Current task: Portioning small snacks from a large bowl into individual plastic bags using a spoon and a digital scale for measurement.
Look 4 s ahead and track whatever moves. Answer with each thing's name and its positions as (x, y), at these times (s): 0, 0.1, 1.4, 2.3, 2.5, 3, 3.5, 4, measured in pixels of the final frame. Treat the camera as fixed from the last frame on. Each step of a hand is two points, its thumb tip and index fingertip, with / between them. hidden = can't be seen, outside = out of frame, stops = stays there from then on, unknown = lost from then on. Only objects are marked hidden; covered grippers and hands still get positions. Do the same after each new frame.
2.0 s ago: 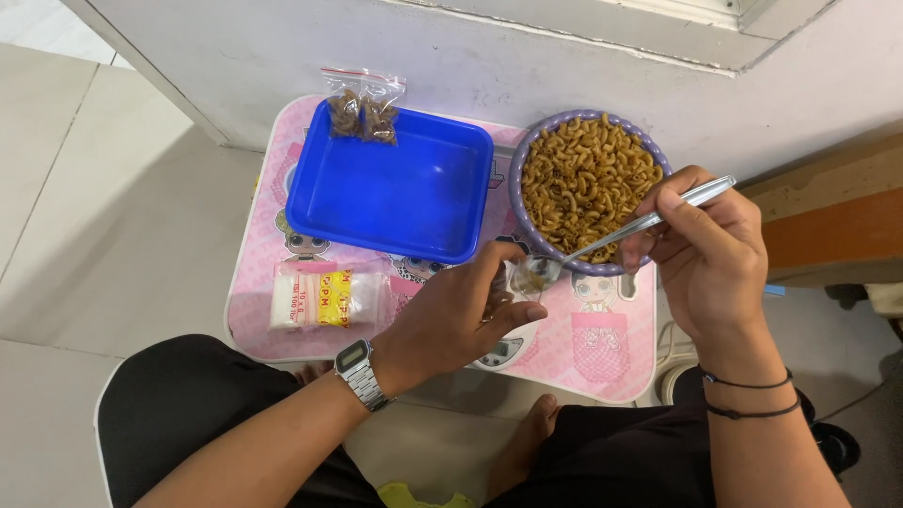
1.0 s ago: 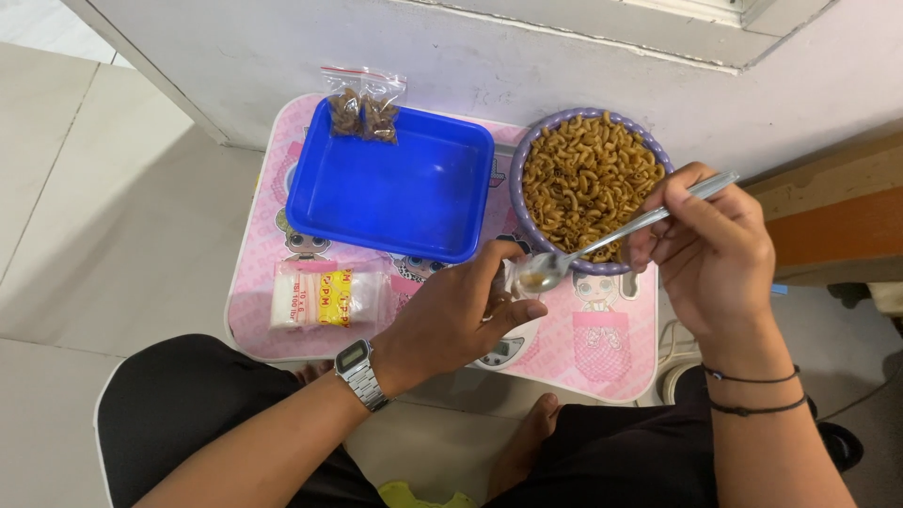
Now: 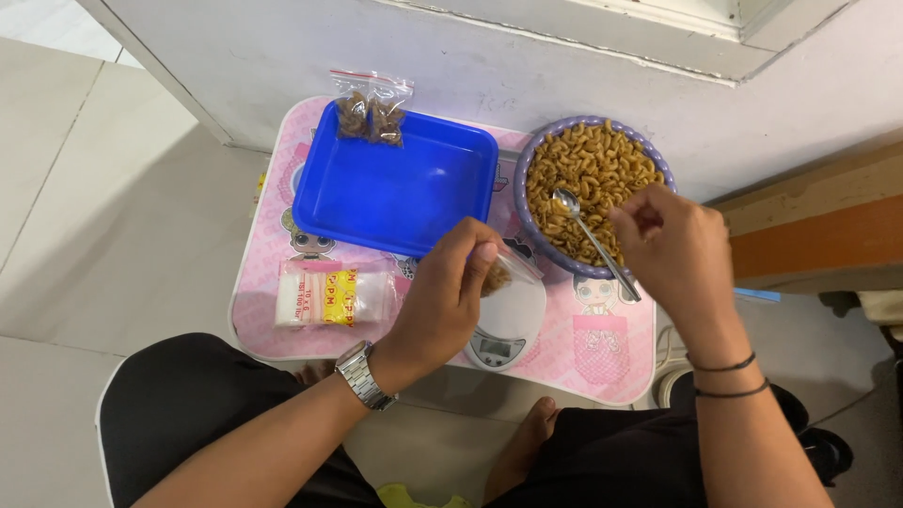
small zip bag filled with snacks: (505, 270) (507, 273) (508, 303) (514, 295) (518, 297) (512, 250) (468, 190) (439, 115)
left hand: (492, 248)/(497, 254) (499, 247)/(504, 266) (501, 305)/(498, 286) (505, 292)/(505, 255) (503, 294)/(510, 272) (486, 270)/(489, 260) (452, 233)/(436, 184) (422, 220)/(423, 203)
right hand: (619, 216)/(629, 222) (570, 222)/(578, 230) (531, 303)/(524, 293) (542, 278)/(543, 268) (540, 279)/(543, 271) (518, 263)/(547, 267) (474, 189)/(482, 188) (441, 119)/(444, 112)

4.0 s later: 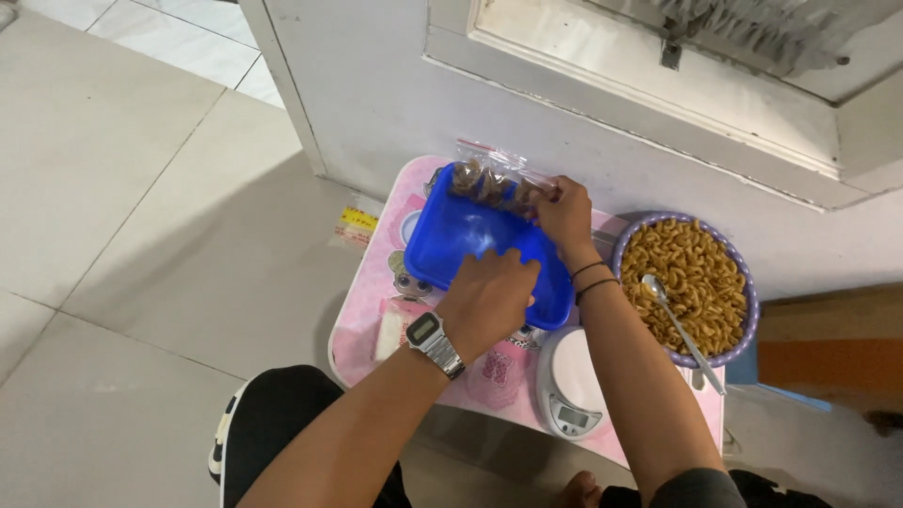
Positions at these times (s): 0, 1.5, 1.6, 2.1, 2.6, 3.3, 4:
left hand: (524, 295)/(527, 279) (504, 286)/(508, 287) (501, 285)/(511, 268) (481, 312)/(481, 320) (491, 326)/(485, 328) (488, 326)/(483, 329) (503, 319)/(491, 320)
right hand: (534, 197)/(536, 191) (510, 250)/(504, 214) (517, 256)/(512, 227) (508, 352)/(505, 343) (494, 347)/(494, 344) (534, 341)/(521, 334) (517, 353)/(516, 345)

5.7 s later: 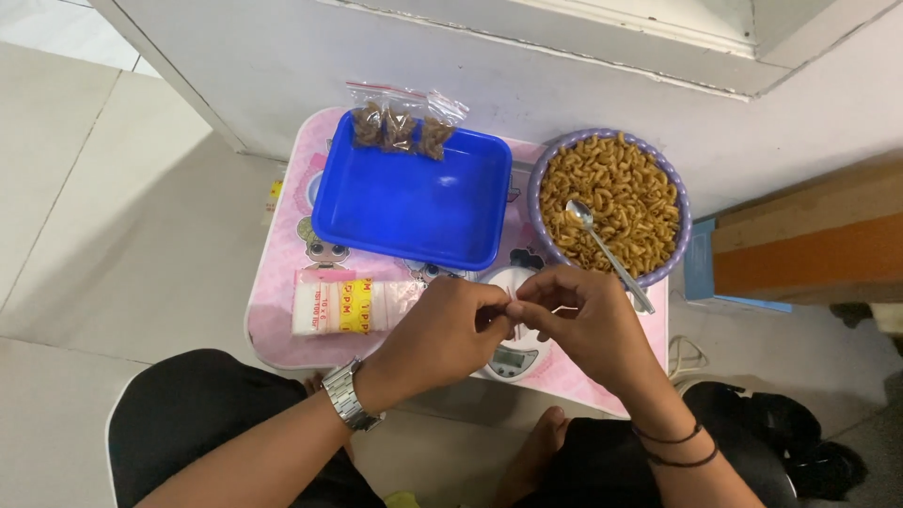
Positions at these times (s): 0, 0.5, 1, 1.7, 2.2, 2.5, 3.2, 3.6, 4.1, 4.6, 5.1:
small clear zip bag: (514, 310) (509, 295) (501, 279) (501, 276) (499, 282) (505, 281) (505, 280) (498, 284) (507, 286) (501, 283) (504, 279)
left hand: (505, 324)/(509, 334) (520, 314)/(508, 335) (524, 297)/(511, 318) (525, 311)/(516, 318) (529, 313)/(517, 325) (526, 326)/(511, 328) (508, 310)/(501, 329) (514, 315)/(510, 323) (518, 327)/(505, 335) (500, 301)/(491, 310) (540, 323)/(528, 300)
right hand: (515, 315)/(518, 298) (524, 301)/(511, 300) (525, 293)/(515, 284) (528, 304)/(526, 302) (540, 314)/(539, 316) (532, 312)/(520, 319) (520, 298)/(521, 305) (522, 303)/(533, 332) (534, 318)/(546, 332) (527, 309)/(517, 323) (526, 304)/(526, 297)

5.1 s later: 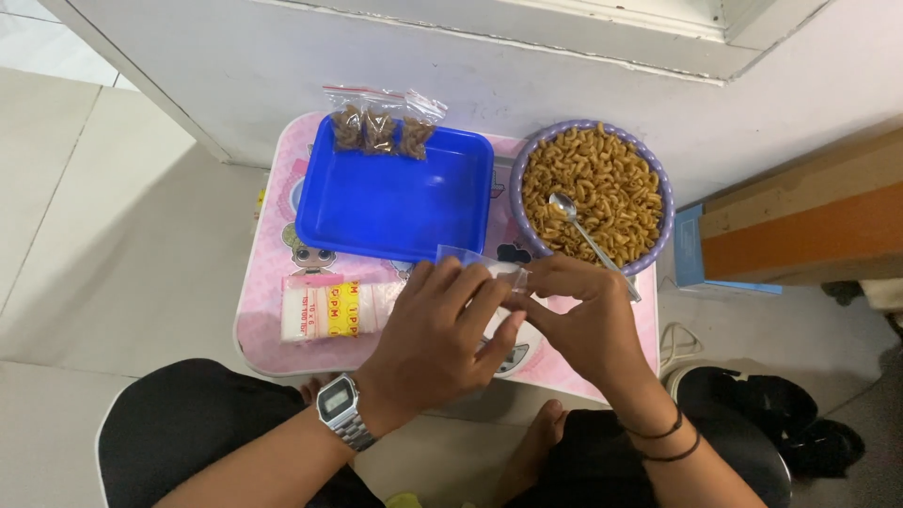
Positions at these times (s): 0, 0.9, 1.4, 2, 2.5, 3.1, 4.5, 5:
metal spoon: (593, 244) (593, 244) (593, 244) (593, 244) (592, 244) (602, 237) (568, 267) (582, 239)
small clear zip bag: (485, 272) (507, 303) (509, 307) (505, 301) (494, 292) (490, 287) (480, 261) (482, 255)
left hand: (521, 314)/(508, 292) (511, 338)/(514, 272) (527, 351)/(517, 276) (524, 335)/(513, 266) (512, 321)/(498, 262) (514, 320)/(492, 259) (504, 282)/(475, 228) (509, 276)/(478, 232)
right hand: (509, 297)/(509, 290) (509, 331)/(513, 300) (513, 340)/(501, 320) (540, 294)/(535, 288) (613, 275)/(615, 255) (631, 265)/(622, 245) (609, 284)/(602, 270) (623, 258)/(607, 239)

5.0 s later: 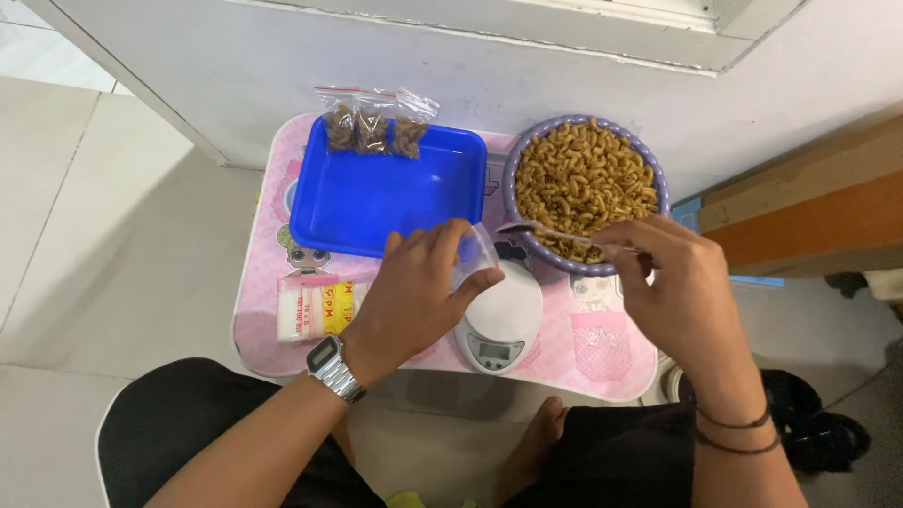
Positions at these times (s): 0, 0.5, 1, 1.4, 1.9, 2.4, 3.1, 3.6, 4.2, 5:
metal spoon: (571, 237) (598, 242) (597, 241) (610, 239) (593, 250) (535, 279) (605, 239) (598, 246) (598, 250) (577, 271)
small clear zip bag: (474, 255) (491, 286) (486, 283) (489, 284) (479, 274) (485, 274) (499, 272) (501, 264) stops
left hand: (500, 276)/(470, 233) (514, 318)/(493, 254) (513, 313)/(489, 248) (511, 312)/(487, 252) (500, 297)/(473, 245) (509, 304)/(480, 263) (518, 299)/(492, 246) (521, 292)/(494, 240) (516, 282)/(487, 234) (523, 285)/(499, 248)
right hand: (613, 256)/(597, 237) (621, 256)/(602, 242) (634, 261)/(614, 246) (646, 260)/(626, 246) (635, 263)/(618, 248) (574, 293)/(553, 284) (627, 254)/(608, 243) (628, 260)/(606, 246) (649, 263)/(623, 247) (622, 276)/(603, 261)

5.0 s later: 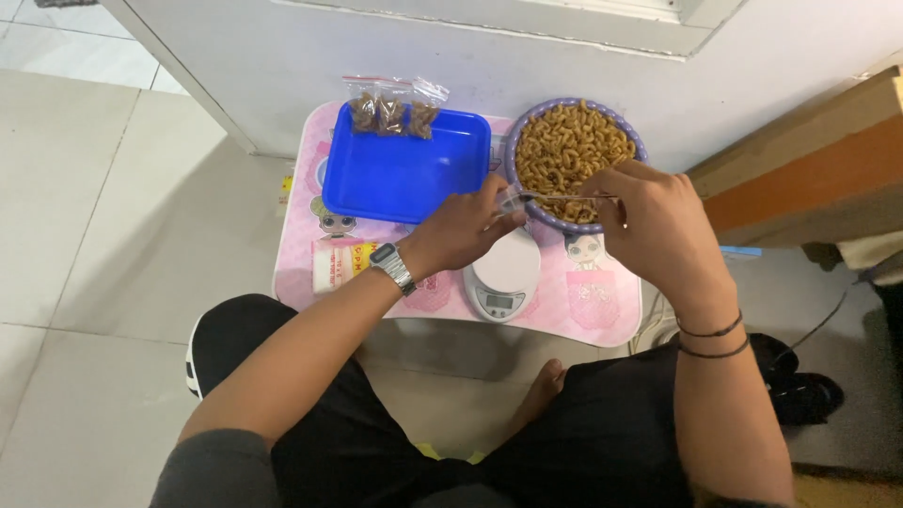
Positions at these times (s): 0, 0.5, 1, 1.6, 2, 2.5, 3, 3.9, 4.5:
metal spoon: (567, 198) (607, 164) (593, 171) (585, 181) (581, 181) (566, 176) (595, 173) (593, 174) (564, 170)
small clear zip bag: (506, 205) (497, 198) (497, 203) (501, 205) (497, 197) (501, 184) (498, 179) stops
left hand: (524, 219)/(503, 195) (512, 217)/(493, 186) (513, 225)/(495, 193) (512, 224)/(494, 191) (508, 214)/(487, 184) (513, 199)/(496, 172) (516, 197)/(495, 164) (518, 200)/(500, 167) (519, 192)/(499, 164)
right hand: (605, 206)/(589, 195) (629, 177)/(620, 169) (621, 182)/(607, 173) (612, 191)/(600, 183) (610, 196)/(600, 183) (595, 185)/(579, 174) (617, 189)/(600, 175) (631, 192)/(614, 176) (607, 180)/(581, 172)

